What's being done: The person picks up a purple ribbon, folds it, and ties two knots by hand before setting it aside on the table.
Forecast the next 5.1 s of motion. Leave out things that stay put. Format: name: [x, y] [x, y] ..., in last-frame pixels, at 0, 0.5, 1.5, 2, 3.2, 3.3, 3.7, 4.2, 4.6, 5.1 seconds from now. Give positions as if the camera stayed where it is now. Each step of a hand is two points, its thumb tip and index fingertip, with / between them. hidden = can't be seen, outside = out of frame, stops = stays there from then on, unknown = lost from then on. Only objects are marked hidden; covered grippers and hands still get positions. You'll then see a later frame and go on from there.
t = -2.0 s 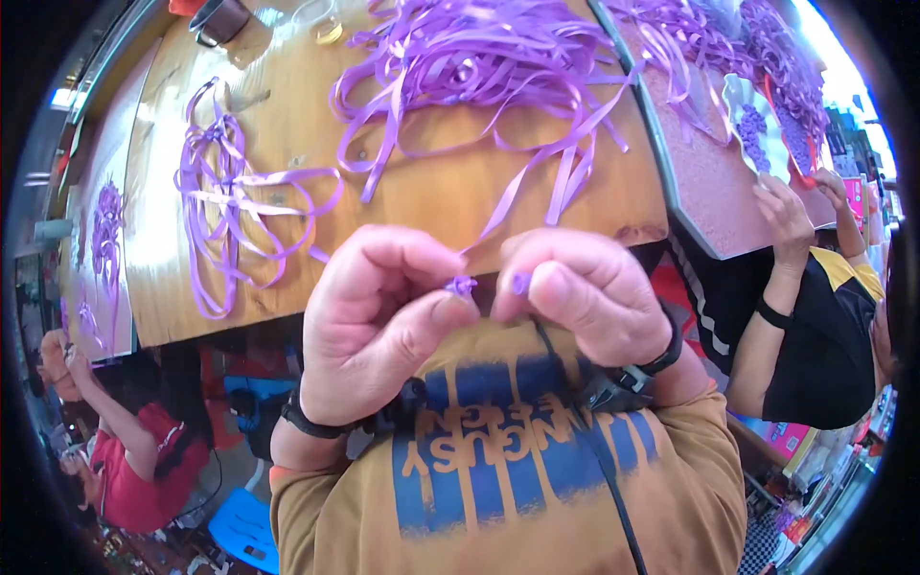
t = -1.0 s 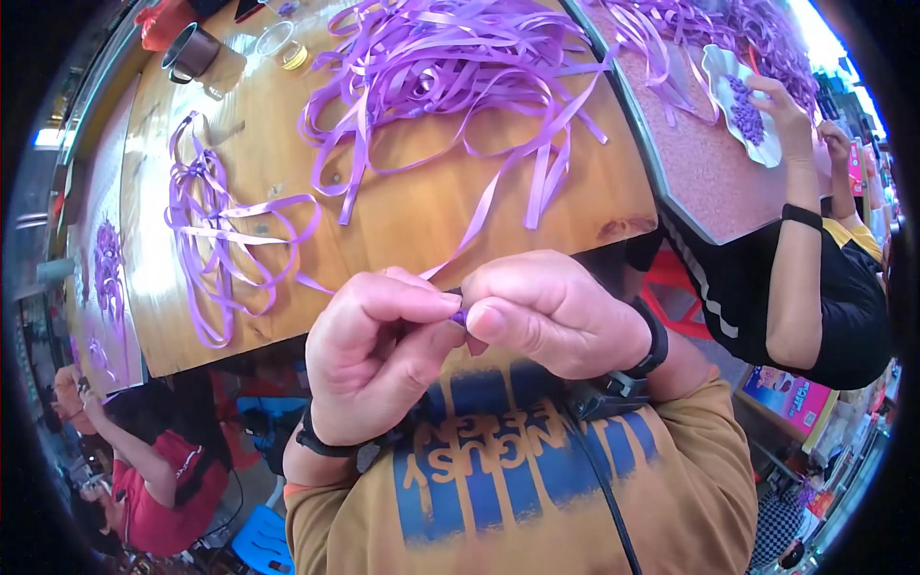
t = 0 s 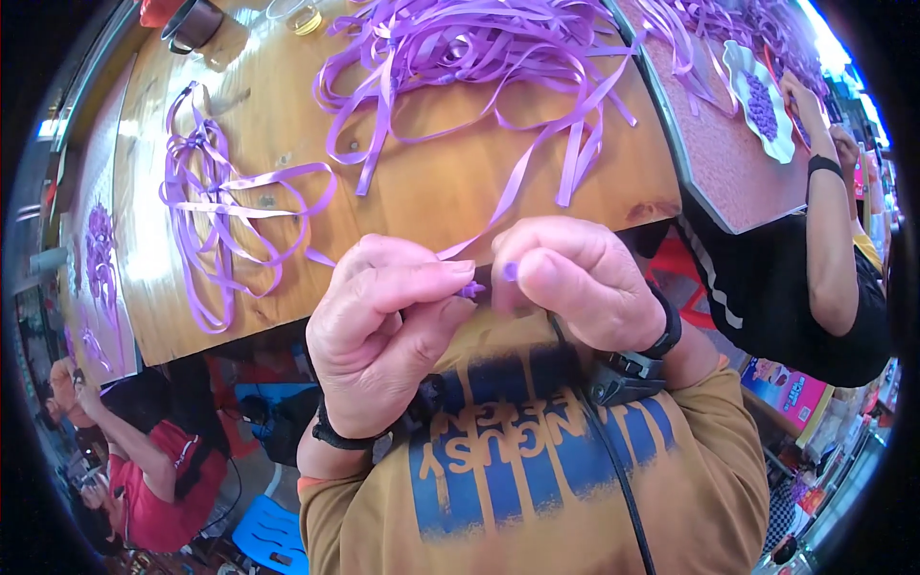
purple ribbon with plastic clasp: [471, 290] [466, 305] [462, 306] [505, 309] [508, 327] [507, 330] [505, 326] [516, 312] [510, 330] [501, 341]
left hand: [466, 305]/[460, 275] [465, 319]/[458, 278] [459, 312]/[454, 289] [497, 328]/[488, 301] [470, 329]/[497, 306] [472, 330]/[494, 307] [486, 337]/[492, 315] [497, 326]/[499, 294] [493, 335]/[507, 307] [490, 335]/[497, 322]
right hand: [527, 270]/[504, 311] [486, 326]/[480, 300] [544, 274]/[505, 270] [527, 325]/[510, 313] [523, 337]/[523, 335] [522, 339]/[522, 337] [523, 338]/[529, 340] [530, 330]/[537, 336] [525, 343]/[525, 349] [516, 346]/[510, 349]

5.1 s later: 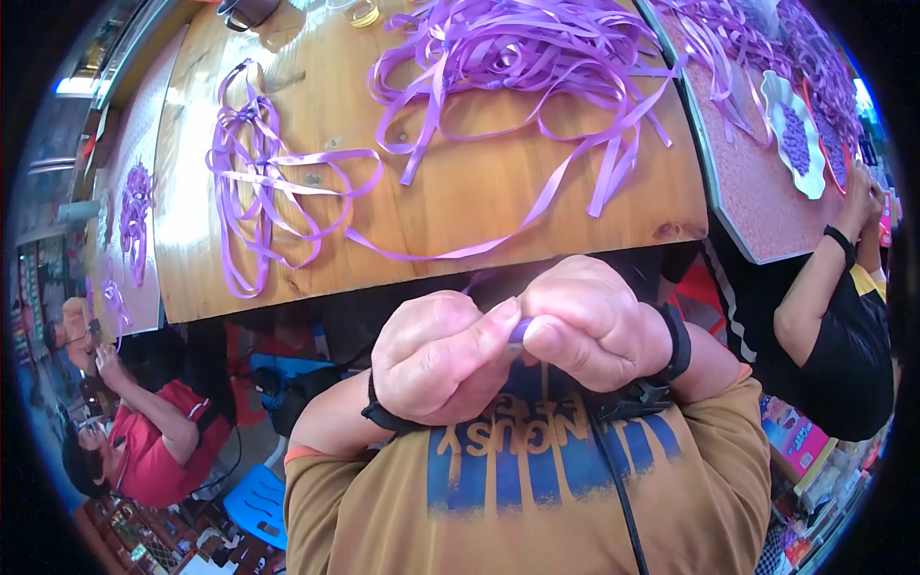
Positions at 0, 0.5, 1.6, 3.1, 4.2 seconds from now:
purple ribbon with plastic clasp: [519, 331] [360, 249] hidden hidden hidden
purple ribbon with plastic clasp: [543, 201] [543, 201] [560, 291] [640, 159] [471, 275]
left hand: [510, 326]/[517, 310] [256, 240]/[256, 231] [521, 315]/[536, 308] [223, 283]/[242, 301] [467, 276]/[450, 256]
right hand: [532, 334]/[527, 340] [573, 282]/[530, 214] [552, 313]/[533, 266] [835, 169]/[838, 157] [513, 280]/[509, 270]

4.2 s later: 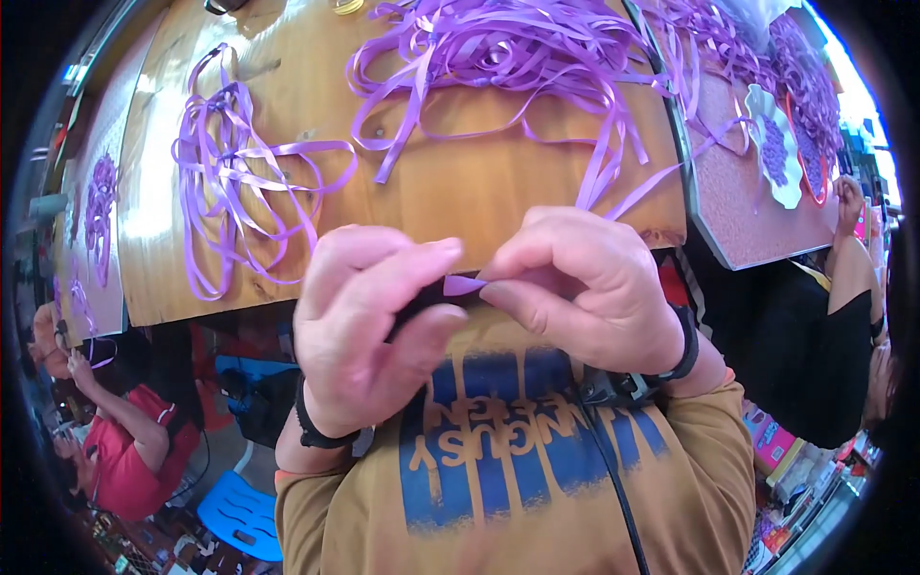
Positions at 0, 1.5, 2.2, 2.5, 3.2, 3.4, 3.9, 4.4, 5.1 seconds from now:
purple ribbon with plastic clasp: [463, 286] [521, 283] [537, 275] [538, 283] [517, 288] [517, 298] [698, 233] [780, 282] [508, 293]
left hand: [454, 285]/[436, 263] [483, 264]/[494, 260] [503, 284]/[499, 270] [500, 277]/[510, 262] [469, 286]/[471, 273] [461, 296]/[466, 275] [472, 351]/[479, 328] [508, 373]/[499, 354] [290, 362]/[286, 342]
right hand: [502, 290]/[498, 279] [526, 286]/[523, 273] [537, 268]/[542, 263] [545, 268]/[548, 268] [527, 299]/[538, 288] [530, 305]/[544, 294] [530, 353]/[540, 348] [864, 241]/[856, 235] [846, 177]/[841, 182]

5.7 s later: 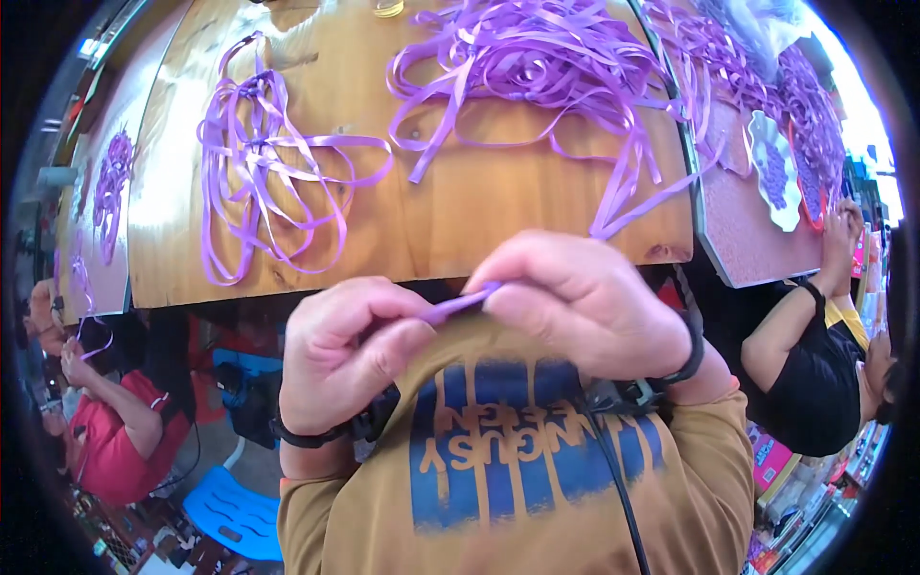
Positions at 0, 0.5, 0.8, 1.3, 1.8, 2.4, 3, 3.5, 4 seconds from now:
purple ribbon with plastic clasp: [457, 305] [467, 249] [468, 296] [467, 288] [454, 306] [664, 206] [667, 204] [672, 203] [537, 278]
left hand: [424, 332]/[422, 321] [389, 292]/[387, 285] [450, 304]/[445, 300] [449, 304]/[439, 264] [444, 327]/[438, 327] [487, 274]/[485, 282] [505, 266]/[514, 262] [511, 285]/[513, 267] [517, 270]/[520, 255]
right hand: [500, 312]/[481, 292] [566, 242]/[553, 180] [482, 327]/[453, 273] [487, 297]/[488, 283] [485, 299]/[486, 288] [508, 283]/[503, 255] [544, 287]/[535, 267] [543, 269]/[551, 267] [552, 260]/[560, 259]

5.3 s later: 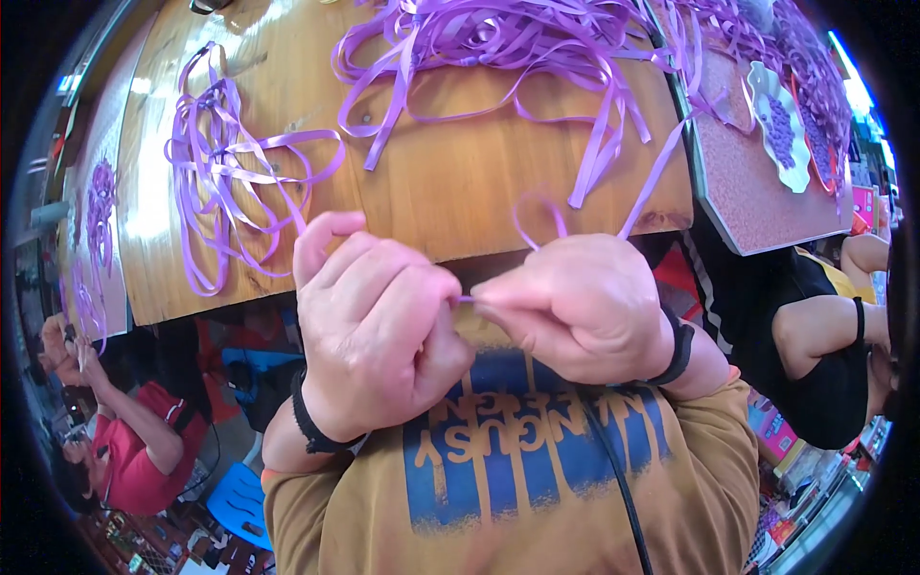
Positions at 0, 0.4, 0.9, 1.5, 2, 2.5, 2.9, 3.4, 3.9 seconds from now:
purple ribbon with plastic clasp: [467, 299] [445, 246] [509, 278] [452, 202] [531, 187] [457, 211] [538, 197] [527, 273] [499, 297]
left hand: [428, 296]/[446, 292] [292, 271]/[300, 251] [499, 287]/[506, 255] [118, 350]/[121, 335] [134, 334]/[131, 326] [150, 329]/[148, 316] [271, 315]/[273, 285] [524, 290]/[527, 267] [488, 286]/[497, 266]
right hand: [493, 314]/[491, 302] [551, 262]/[537, 233] [532, 293]/[511, 275] [802, 159]/[782, 154] [751, 183]/[756, 164] [710, 219]/[738, 203] [609, 286]/[631, 265] [555, 302]/[580, 277] [528, 310]/[536, 290]

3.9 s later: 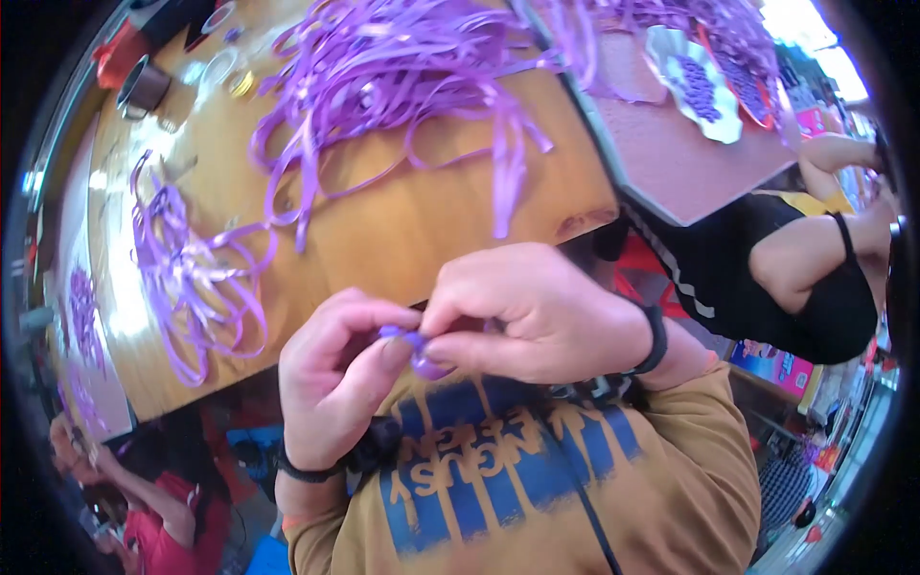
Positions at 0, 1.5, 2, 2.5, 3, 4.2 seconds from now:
purple ribbon with plastic clasp: [414, 345] [378, 370] [290, 361] [287, 350] [374, 284] [393, 336]
left hand: [404, 338]/[407, 319] [159, 397]/[146, 360] [134, 446]/[119, 418] [139, 437]/[131, 431] [145, 436]/[137, 423] [159, 479]/[149, 474]
right hand: [441, 351]/[444, 331] [772, 152]/[737, 121] [737, 111]/[732, 128] [726, 124]/[709, 113] [723, 125]/[721, 115] [750, 141]/[725, 126]

